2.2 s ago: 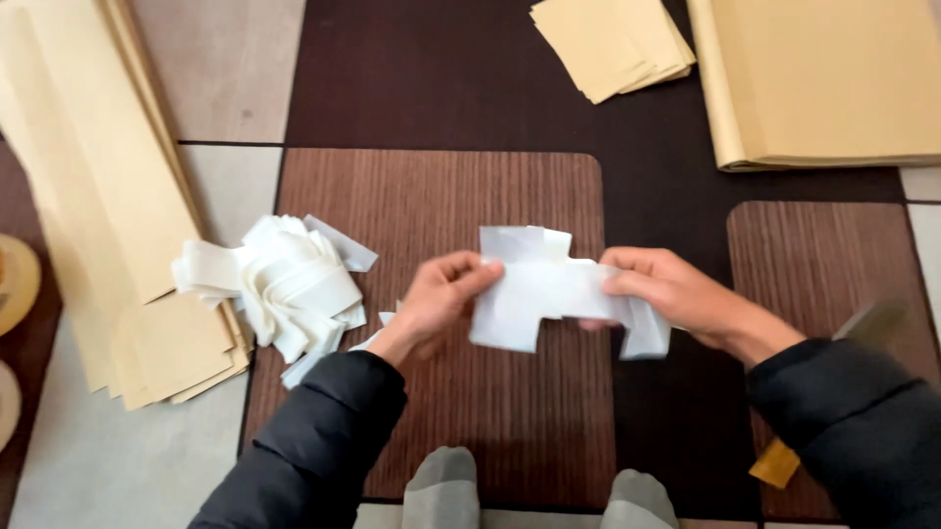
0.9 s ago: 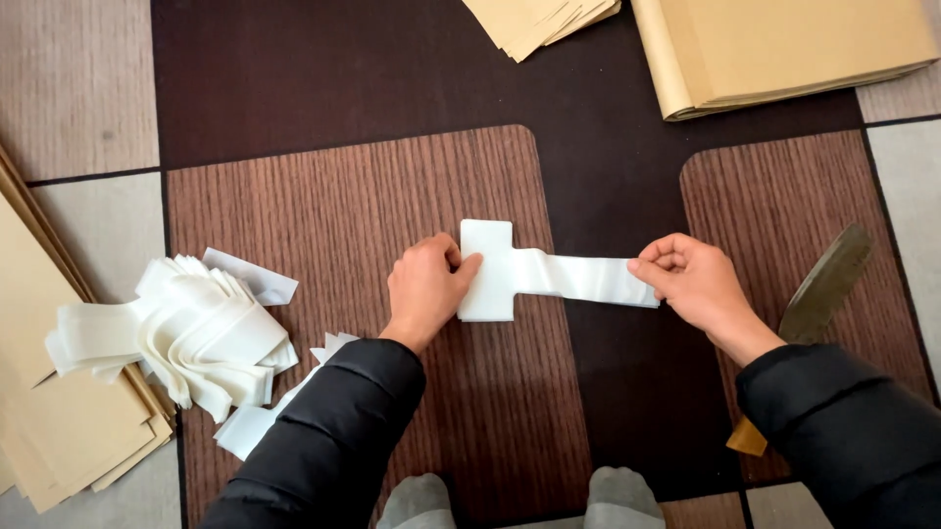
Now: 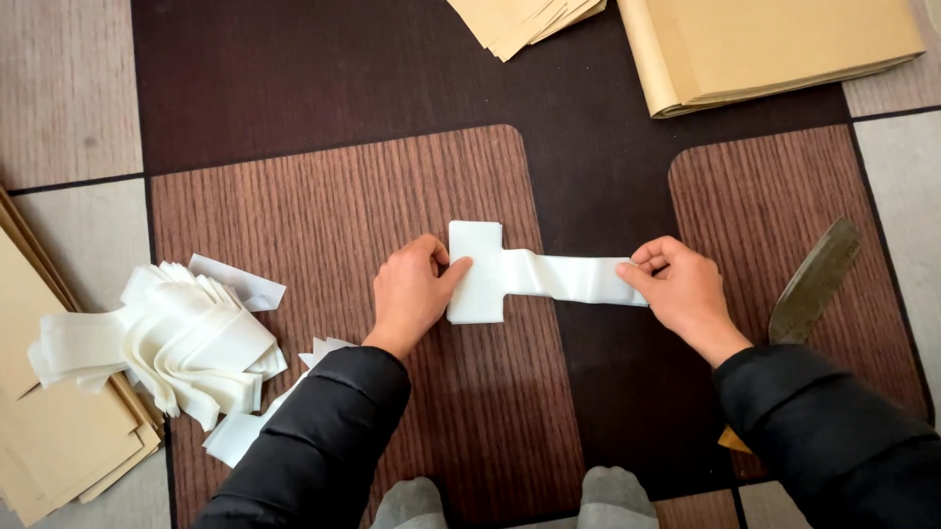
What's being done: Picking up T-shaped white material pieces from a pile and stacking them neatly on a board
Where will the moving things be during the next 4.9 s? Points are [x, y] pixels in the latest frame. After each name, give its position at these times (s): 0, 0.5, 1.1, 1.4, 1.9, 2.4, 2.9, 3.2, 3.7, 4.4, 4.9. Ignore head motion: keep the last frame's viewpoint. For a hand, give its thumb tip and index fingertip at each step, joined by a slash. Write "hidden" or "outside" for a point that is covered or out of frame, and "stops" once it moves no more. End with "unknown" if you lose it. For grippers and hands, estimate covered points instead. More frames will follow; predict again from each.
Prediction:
white T-shaped piece: [532, 273] [529, 278] [496, 312] [496, 312] [496, 312] [496, 312] [496, 312] [496, 312] hidden hidden hidden
white T-shaped piece: [273, 408] [273, 408] [273, 408] [281, 429] [240, 441] [297, 388] [385, 350] [464, 308] [539, 272] stops
left hand: [466, 264]/[443, 269] [445, 276]/[435, 281] [286, 387]/[288, 378] [271, 436]/[211, 429] [188, 432]/[178, 414] [316, 356]/[312, 354] [298, 323]/[294, 290] [386, 302]/[379, 289] [457, 260]/[454, 237] [467, 265]/[447, 222] [469, 265]/[445, 216]
right hand: [625, 273]/[639, 266] [607, 260]/[618, 247] [502, 330]/[499, 321] [482, 341]/[481, 334] [474, 341]/[471, 328] [372, 401]/[376, 367] [504, 340]/[505, 336] [592, 286]/[590, 281] [651, 273]/[654, 275] [636, 279]/[647, 277] [623, 277]/[642, 277]

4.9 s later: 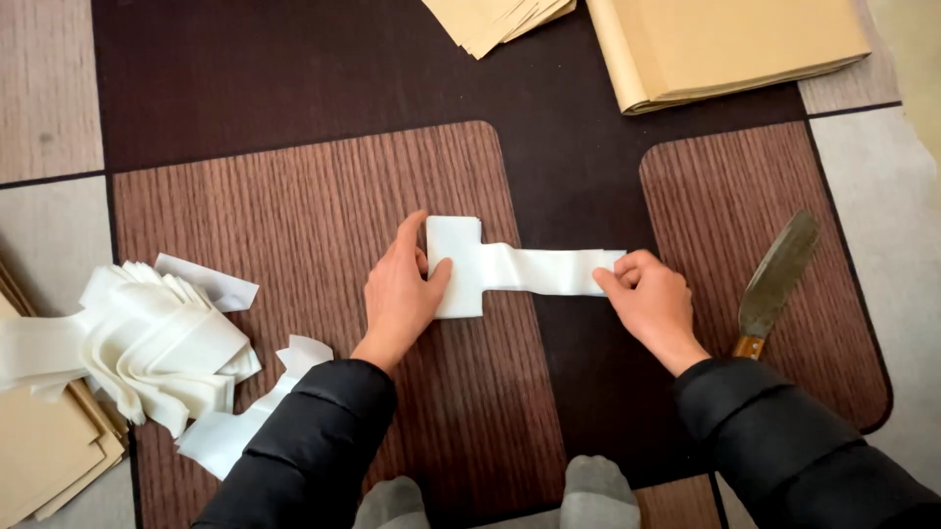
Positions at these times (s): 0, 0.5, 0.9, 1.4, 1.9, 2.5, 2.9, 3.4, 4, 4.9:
white T-shaped piece: [257, 414] [257, 414] [257, 414] [257, 414] [257, 414] [278, 418] [264, 416] [259, 405] [388, 305] [463, 327]
left hand: [445, 266]/[420, 217] [451, 284]/[426, 229] [442, 276]/[414, 225] [435, 272]/[417, 231] [408, 291]/[380, 240] [228, 417]/[182, 432] [210, 445]/[191, 440] [268, 404]/[270, 368] [331, 396]/[333, 379] [387, 301]/[385, 301]
right hand: [598, 275]/[617, 275] [520, 313]/[519, 235] [504, 301]/[514, 244] [504, 304]/[505, 243] [498, 311]/[510, 220] [440, 359]/[432, 327] [434, 350]/[428, 329] [367, 412]/[344, 312] [384, 324]/[394, 333] [548, 349]/[549, 357]

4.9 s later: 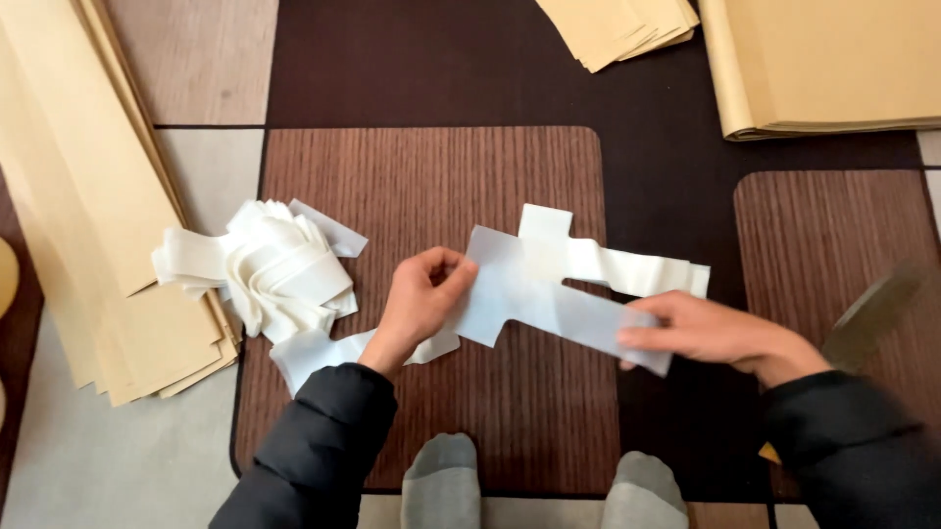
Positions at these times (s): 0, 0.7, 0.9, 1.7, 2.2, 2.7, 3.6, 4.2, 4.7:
white T-shaped piece: [541, 303] [599, 256] [597, 256] [599, 252] [589, 258] [581, 258] stops
white T-shaped piece: [341, 353] [341, 353] [341, 353] [341, 353] [341, 353] [379, 344] [460, 353] [528, 326] [557, 280]
left hand: [472, 270]/[470, 271] [528, 245]/[514, 249] [527, 247]/[510, 251] [524, 239]/[505, 240] [458, 278]/[454, 268] [409, 351]/[400, 337] [450, 379]/[434, 356] [488, 367]/[460, 259] [476, 265]/[469, 270]
right hand: [618, 338]/[616, 348] [675, 263]/[692, 266] [675, 266]/[692, 274] [684, 274]/[718, 266] [654, 263]/[649, 257] [541, 310]/[534, 296] [534, 310]/[519, 311] [562, 292]/[541, 294] [668, 282]/[661, 287]

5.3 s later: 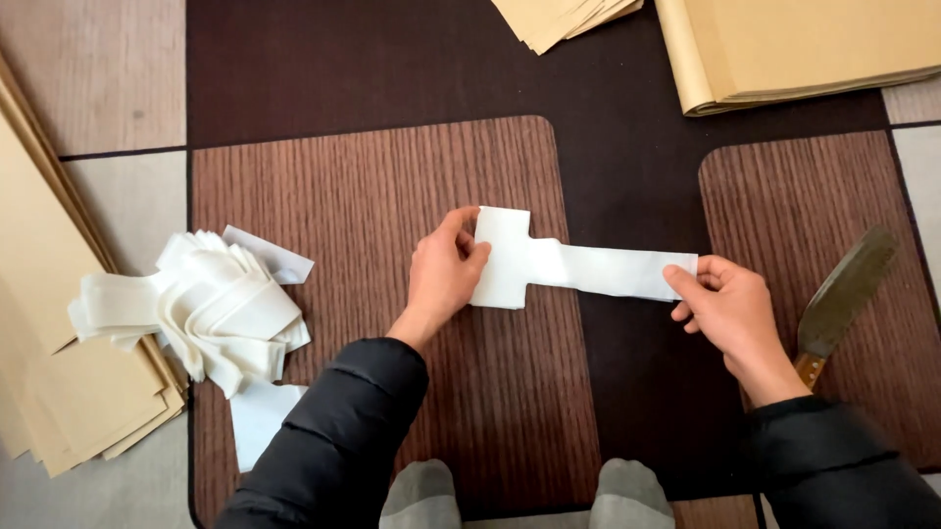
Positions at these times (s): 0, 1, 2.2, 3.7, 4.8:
white T-shaped piece: [268, 414] [268, 414] [268, 414] [364, 414] [482, 385]
left hand: [479, 246]/[478, 216] [489, 250]/[473, 204] [472, 257]/[446, 206] [331, 410]/[289, 364] [255, 353]/[251, 350]
right hand: [670, 270]/[671, 280] [653, 274]/[668, 280] [548, 289]/[546, 228] [460, 399]/[453, 350] [485, 390]/[498, 393]

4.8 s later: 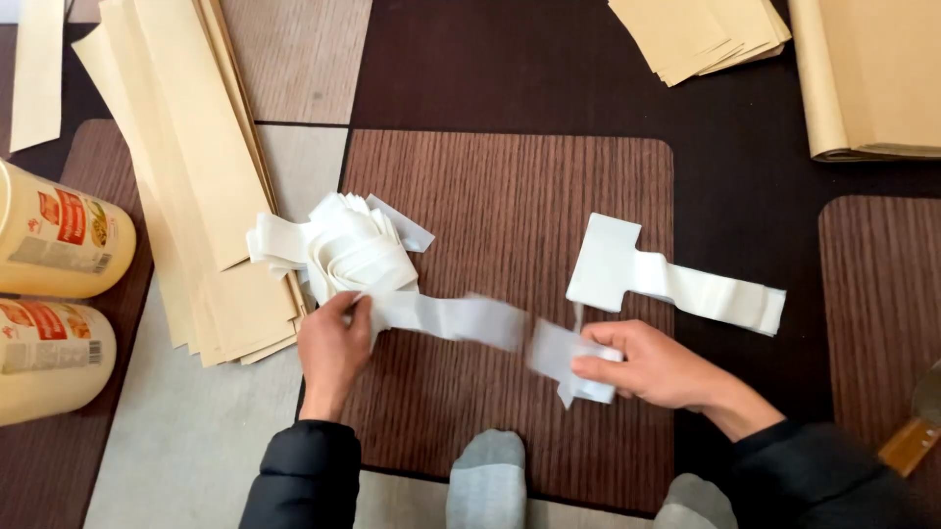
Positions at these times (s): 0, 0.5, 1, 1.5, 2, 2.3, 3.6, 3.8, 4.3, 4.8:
white T-shaped piece: [570, 360] [589, 329] [568, 297] [582, 298] [661, 268] [673, 260] [680, 245] [691, 237] [676, 244] [657, 262]
white T-shaped piece: [423, 313] [377, 329] stops
left hand: [367, 300]/[362, 298] [384, 297]/[340, 260] [520, 293]/[516, 295] [511, 275]/[511, 284] [580, 249]/[568, 238] [599, 245]/[584, 240] [601, 241]/[575, 220] [596, 238]/[573, 219] [580, 242]/[563, 204] [477, 300]/[466, 274]
right hand: [570, 368]/[580, 375] [630, 321]/[613, 319] [639, 309]/[607, 291] [619, 315]/[601, 292] [745, 304]/[748, 304] [746, 308]/[754, 315] [756, 312]/[779, 320] [734, 310]/[782, 275] [683, 296]/[698, 258] [693, 268]/[710, 224]

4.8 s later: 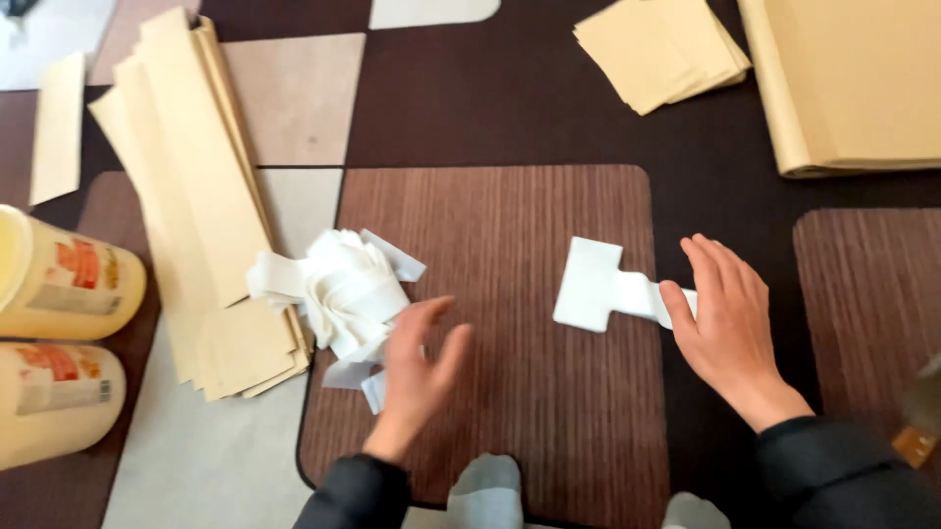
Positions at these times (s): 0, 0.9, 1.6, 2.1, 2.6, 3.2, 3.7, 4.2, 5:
white T-shaped piece: [357, 376] [519, 222] [547, 191] [557, 192] [586, 206] [629, 289] [636, 301] [633, 303] [626, 298]
left hand: [462, 328]/[451, 303] [481, 220]/[477, 200] [514, 166]/[508, 185] [484, 149]/[484, 152] [503, 177]/[501, 182] [555, 247]/[545, 256] [568, 260]/[558, 267] [571, 265]/[553, 254] [570, 263]/[555, 245]
right hand: [671, 287]/[685, 244] [514, 240]/[503, 248] [567, 224]/[550, 228] unknown

